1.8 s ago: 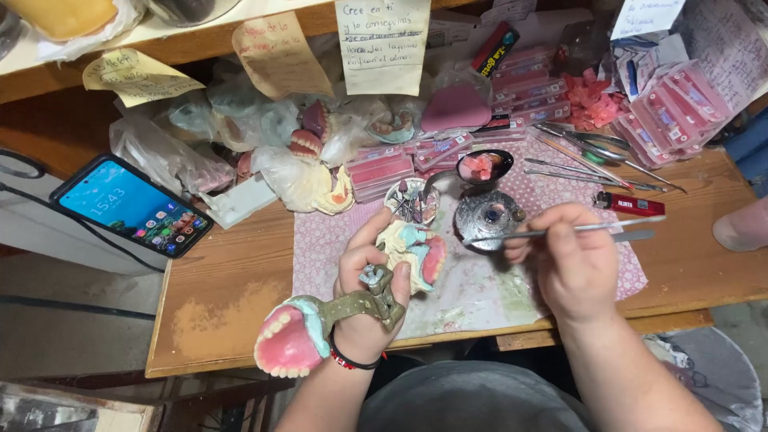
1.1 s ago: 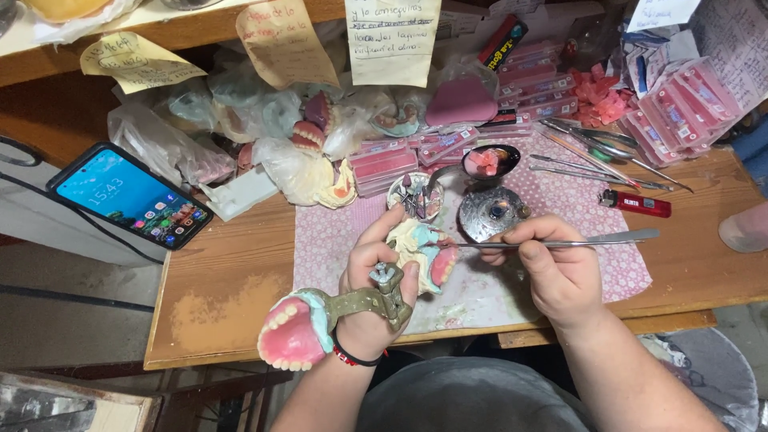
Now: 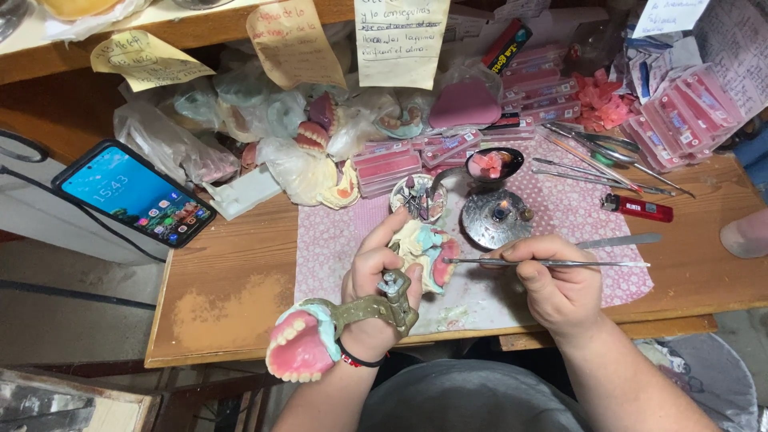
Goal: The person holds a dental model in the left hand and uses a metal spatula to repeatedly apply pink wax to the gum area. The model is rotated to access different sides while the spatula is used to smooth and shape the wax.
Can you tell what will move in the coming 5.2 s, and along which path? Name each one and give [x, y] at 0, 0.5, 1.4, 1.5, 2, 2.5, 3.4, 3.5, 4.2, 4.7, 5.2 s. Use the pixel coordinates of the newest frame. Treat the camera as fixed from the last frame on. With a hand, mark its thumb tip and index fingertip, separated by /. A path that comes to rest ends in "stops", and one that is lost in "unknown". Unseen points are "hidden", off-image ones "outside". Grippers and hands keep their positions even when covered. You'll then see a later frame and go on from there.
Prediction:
thin metal wax spatula: [547, 263] [544, 270] [595, 242] [627, 199] [596, 168] [554, 240] [545, 270] [576, 248] [595, 207] [606, 157] [620, 160]
left hand: [417, 265]/[398, 263] [418, 268]/[399, 268] [418, 266]/[395, 266] [412, 266]/[392, 267] [408, 266]/[387, 267] [405, 264]/[393, 276] [412, 259]/[391, 261] [409, 263]/[396, 270] [403, 259]/[392, 269] stops
right hand: [526, 264]/[511, 257] [525, 275]/[507, 266] [557, 237]/[539, 232] [591, 181]/[578, 185] [579, 153]/[570, 160] [539, 245]/[523, 238] [513, 269]/[496, 259] [556, 248]/[533, 237] [581, 193]/[566, 199] [588, 144]/[575, 153] [604, 144]/[585, 149]

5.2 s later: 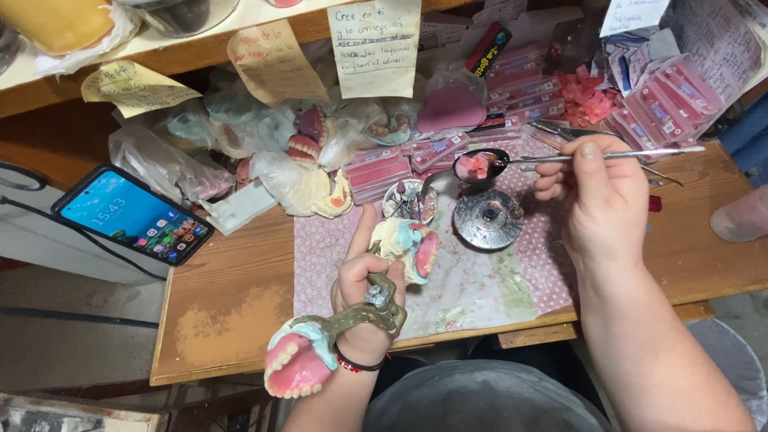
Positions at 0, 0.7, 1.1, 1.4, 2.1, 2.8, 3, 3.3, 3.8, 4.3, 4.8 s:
thin metal wax spatula: [600, 156] [585, 215] [521, 252] [515, 253] [516, 258] [523, 265] [525, 266] [526, 270] [574, 206] [582, 204] [584, 207]
right hand: [583, 141]/[566, 147] [560, 208]/[544, 214] [494, 252]/[480, 252] [491, 255]/[475, 254] [486, 260]/[470, 259] [497, 265]/[478, 266] [502, 265]/[484, 265] [503, 271]/[485, 270] [560, 195]/[548, 200] [573, 192]/[556, 198] [567, 197]/[553, 201]

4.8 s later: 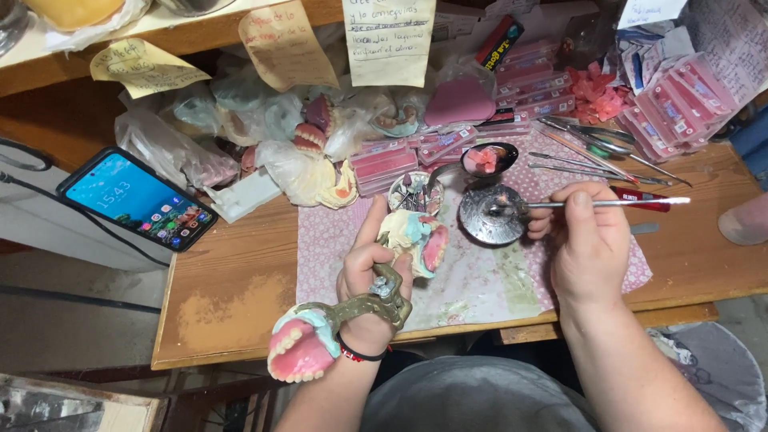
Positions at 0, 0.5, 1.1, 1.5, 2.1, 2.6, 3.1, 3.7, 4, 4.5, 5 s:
thin metal wax spatula: [594, 203] [529, 256] [527, 271] [539, 267] [518, 258] [525, 265] [527, 259] [525, 250] [523, 252] [520, 258] [526, 258]
right hand: [578, 192]/[563, 196] [510, 258]/[492, 253] [512, 273]/[492, 268] [517, 270]/[496, 264] [504, 261]/[488, 254] [494, 266]/[474, 265] [492, 259]/[476, 260] [496, 246]/[483, 244] [491, 249]/[481, 247] [483, 256]/[469, 256] [489, 256]/[470, 258]

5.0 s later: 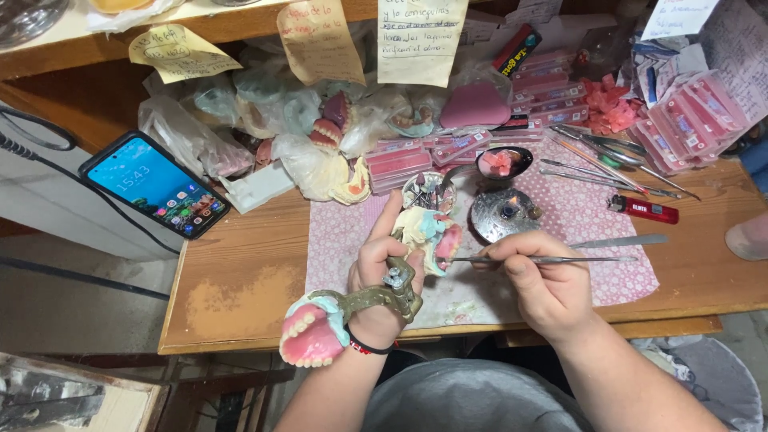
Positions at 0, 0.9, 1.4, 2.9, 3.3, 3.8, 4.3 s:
dental model on hinged metal articulator: [383, 295] [379, 294] [375, 293] [372, 293] stops
thin metal wax spatula: [540, 259] [551, 265] [616, 199] [609, 208] [544, 274] [548, 278] [636, 208]
right hand: [503, 255]/[483, 257] [535, 259]/[511, 262] [586, 188]/[572, 194] [591, 195]/[570, 198] [523, 272]/[502, 266] [526, 274]/[507, 268] [597, 191]/[585, 184]

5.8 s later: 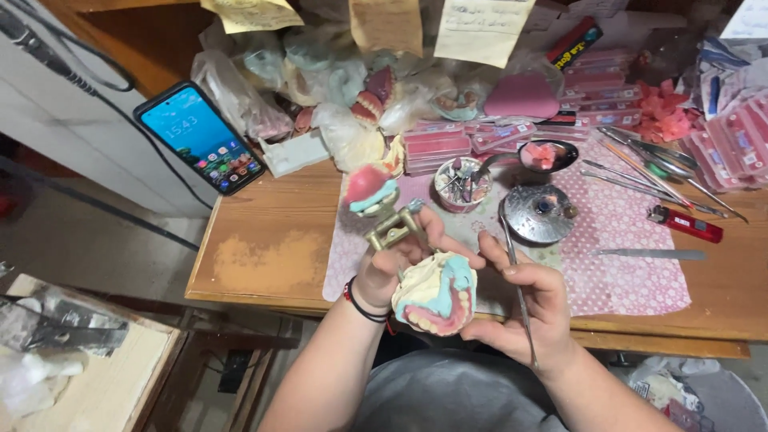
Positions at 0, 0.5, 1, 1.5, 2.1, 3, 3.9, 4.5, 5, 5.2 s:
dental model on hinged metal articulator: [413, 258] [406, 260] [400, 258] [400, 248] [418, 256] stops
thin metal wax spatula: [518, 282] [494, 289] [470, 299] [637, 221] [649, 228] [672, 266] [581, 328] [593, 333] [649, 227] [657, 279]
left hand: [384, 265]/[434, 245] [356, 241]/[429, 242] [392, 232]/[437, 240] [406, 221]/[420, 219] [420, 231]/[438, 241] [417, 235]/[440, 241] [415, 235]/[443, 243] [412, 234]/[439, 241] [423, 240]/[441, 241] [415, 233]/[440, 242]
right hand: [468, 337]/[507, 280] [432, 343]/[485, 281] [411, 344]/[460, 286] [615, 207]/[597, 203] [622, 214]/[606, 210] [641, 250]/[616, 235] [563, 333]/[531, 312] [571, 337]/[539, 315] [621, 207]/[606, 208] [612, 259]/[589, 256]

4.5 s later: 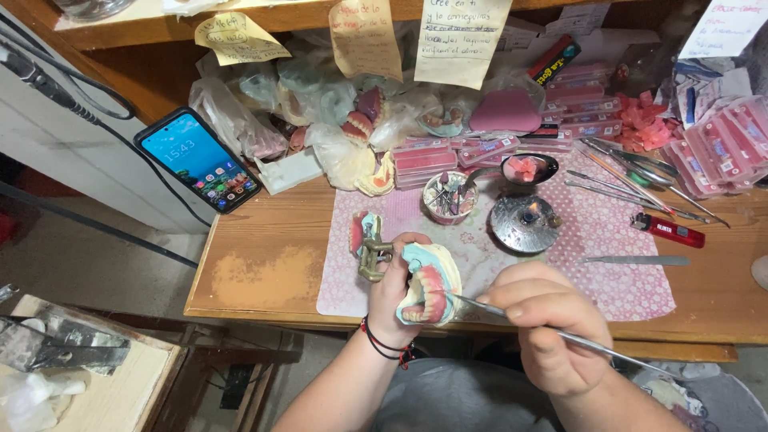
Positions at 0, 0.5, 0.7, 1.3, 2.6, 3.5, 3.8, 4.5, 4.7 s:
thin metal wax spatula: [562, 334] [623, 231] [626, 281] [544, 346] [548, 299] [547, 361] [539, 369] [657, 209] [644, 206]
left hand: [398, 244]/[426, 250] [410, 249]/[428, 249] [401, 242]/[427, 251] [404, 244]/[427, 249] [407, 245]/[428, 249] [425, 261]/[429, 247] [400, 242]/[427, 247] stops
right hand: [540, 338]/[513, 317] [595, 212]/[582, 213] [584, 262]/[563, 260] [532, 349]/[505, 330] [543, 304]/[512, 290] [523, 369]/[499, 324] [523, 388]/[500, 340] [635, 189]/[620, 185] [618, 190]/[604, 183]

